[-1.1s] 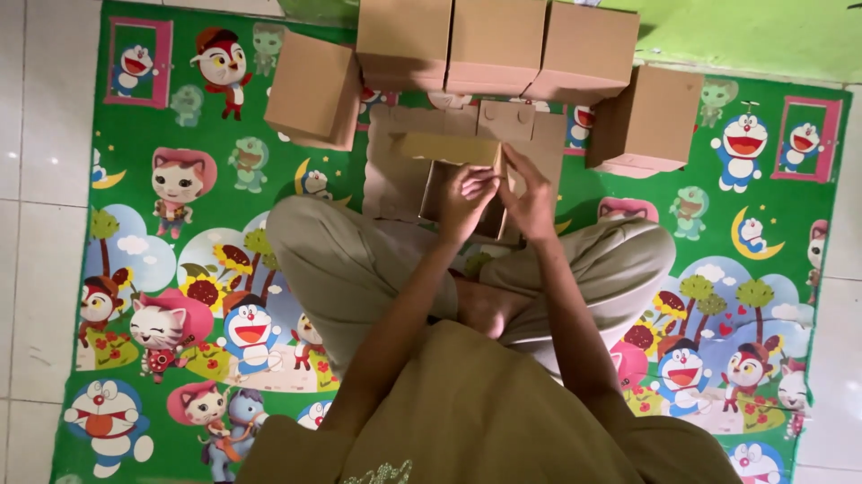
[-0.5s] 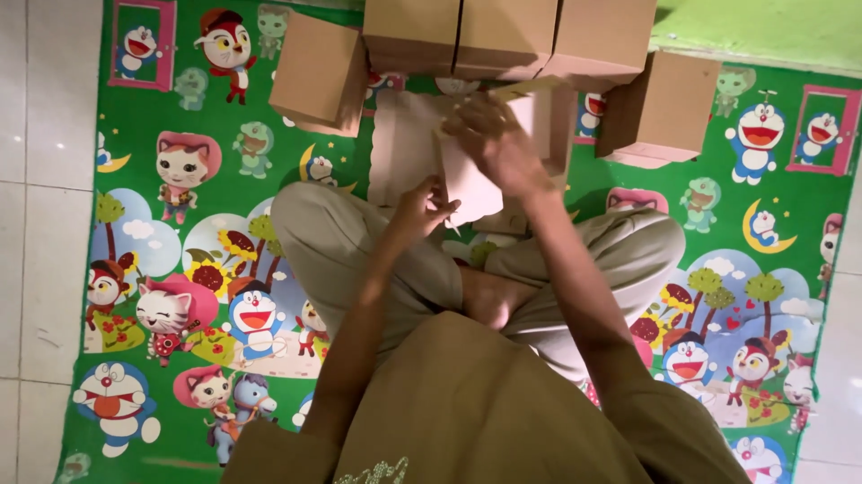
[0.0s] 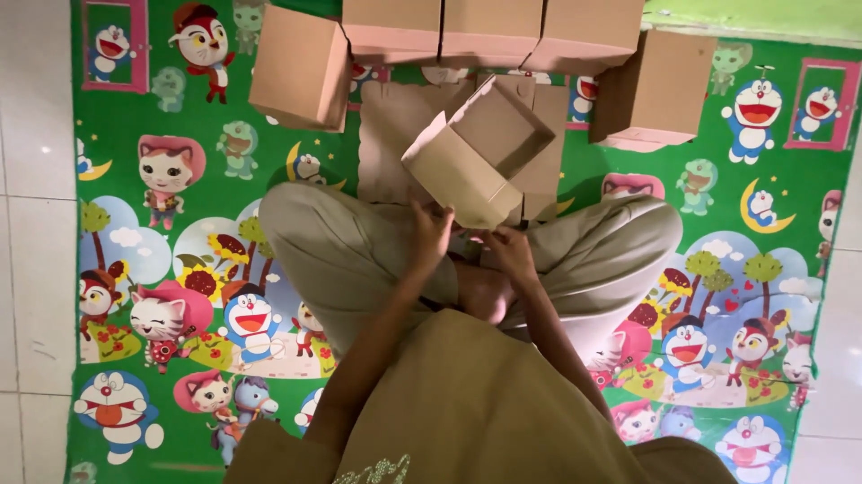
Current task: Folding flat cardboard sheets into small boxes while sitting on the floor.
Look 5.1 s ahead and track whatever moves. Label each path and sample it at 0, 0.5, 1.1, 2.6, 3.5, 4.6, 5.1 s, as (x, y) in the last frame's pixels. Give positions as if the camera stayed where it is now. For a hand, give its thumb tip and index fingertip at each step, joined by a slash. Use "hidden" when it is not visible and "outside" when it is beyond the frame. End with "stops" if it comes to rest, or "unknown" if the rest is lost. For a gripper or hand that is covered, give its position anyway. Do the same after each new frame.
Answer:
small brown cardboard box with hinged lid: (480, 151) (486, 142) (476, 147) (450, 141) (450, 151) (474, 156) (477, 170)
left hand: (457, 203)/(414, 193) (470, 209)/(465, 209) (485, 225)/(478, 218) (407, 176)/(406, 153) (434, 132)/(406, 133) (439, 132)/(429, 89) (429, 171)/(435, 130)
right hand: (471, 229)/(476, 234) (483, 220)/(490, 222) (483, 229)/(485, 227) (499, 182)/(504, 181) (468, 139)/(477, 117) (516, 135)/(523, 91) (534, 160)/(520, 118)

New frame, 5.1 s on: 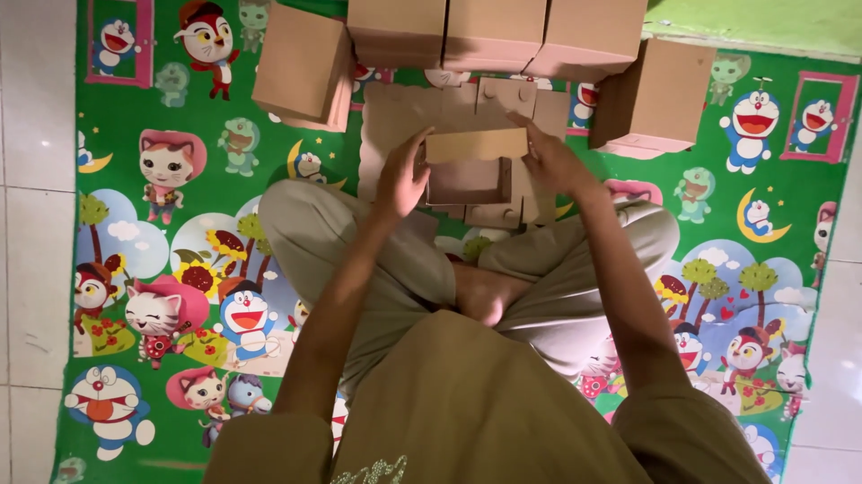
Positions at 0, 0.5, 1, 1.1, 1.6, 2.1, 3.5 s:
small brown cardboard box with hinged lid: (471, 165) (473, 175) (468, 175) (468, 174) (461, 175) (460, 182) (701, 87)
left hand: (424, 166)/(429, 125) (437, 208)/(438, 170) (431, 187)/(416, 177) (431, 192)/(417, 179) (428, 197)/(425, 188) (437, 191)/(427, 196) (404, 215)/(414, 207)
right hand: (527, 156)/(513, 114) (521, 200)/(519, 152) (503, 188)/(510, 169) (501, 190)/(509, 171) (496, 196)/(504, 185) (494, 202)/(502, 194) (688, 126)/(667, 145)

